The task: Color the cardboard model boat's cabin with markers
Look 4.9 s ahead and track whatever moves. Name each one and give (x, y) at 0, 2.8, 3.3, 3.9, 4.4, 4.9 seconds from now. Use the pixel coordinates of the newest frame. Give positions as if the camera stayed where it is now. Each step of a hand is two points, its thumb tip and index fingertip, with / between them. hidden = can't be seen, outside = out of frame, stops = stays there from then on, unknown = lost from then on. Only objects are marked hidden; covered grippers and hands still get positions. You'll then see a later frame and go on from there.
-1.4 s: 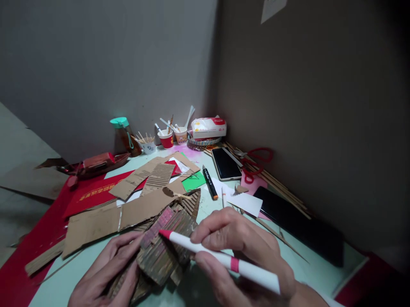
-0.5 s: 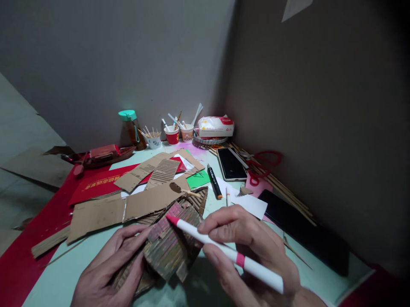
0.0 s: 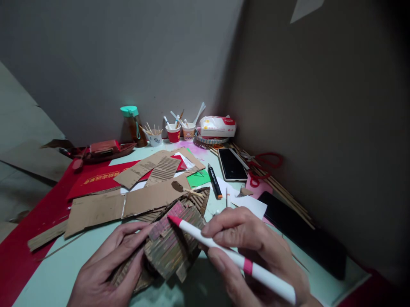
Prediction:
white marker with pink tip: (231, 257) (223, 265) (231, 257) (226, 260) (218, 264) (221, 270)
right hand: (212, 250)/(214, 251) (206, 263)/(211, 265) (213, 253)/(216, 248) (206, 258)/(207, 258) (198, 267)/(201, 265) (195, 271)/(200, 271)

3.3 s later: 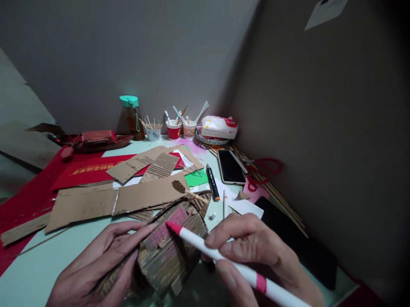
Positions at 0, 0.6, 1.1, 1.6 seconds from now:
white marker with pink tip: (234, 267) (231, 271) (221, 275) (224, 282)
right hand: (213, 261)/(220, 258) (206, 266)/(211, 269) (197, 276)/(205, 277) (194, 281)/(202, 283)

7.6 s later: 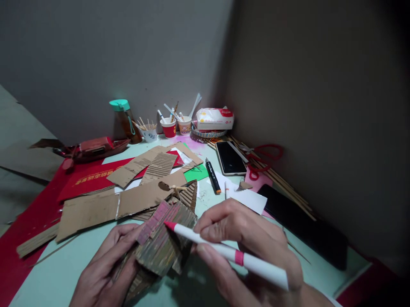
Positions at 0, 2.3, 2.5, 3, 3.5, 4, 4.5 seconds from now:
cardboard model boat: (160, 240) (169, 239) (166, 238) stops
white marker with pink tip: (225, 252) (217, 268) (214, 281) (209, 281) (203, 281) (205, 284) (204, 287)
left hand: (146, 246)/(150, 230) (143, 246)/(154, 221) (145, 243)/(156, 221) (142, 244)/(156, 222) (144, 242)/(158, 221) (148, 239)/(160, 221) (150, 238)/(159, 221)
right hand: (205, 242)/(207, 253) (188, 256)/(194, 274) (183, 275)/(189, 281) unknown

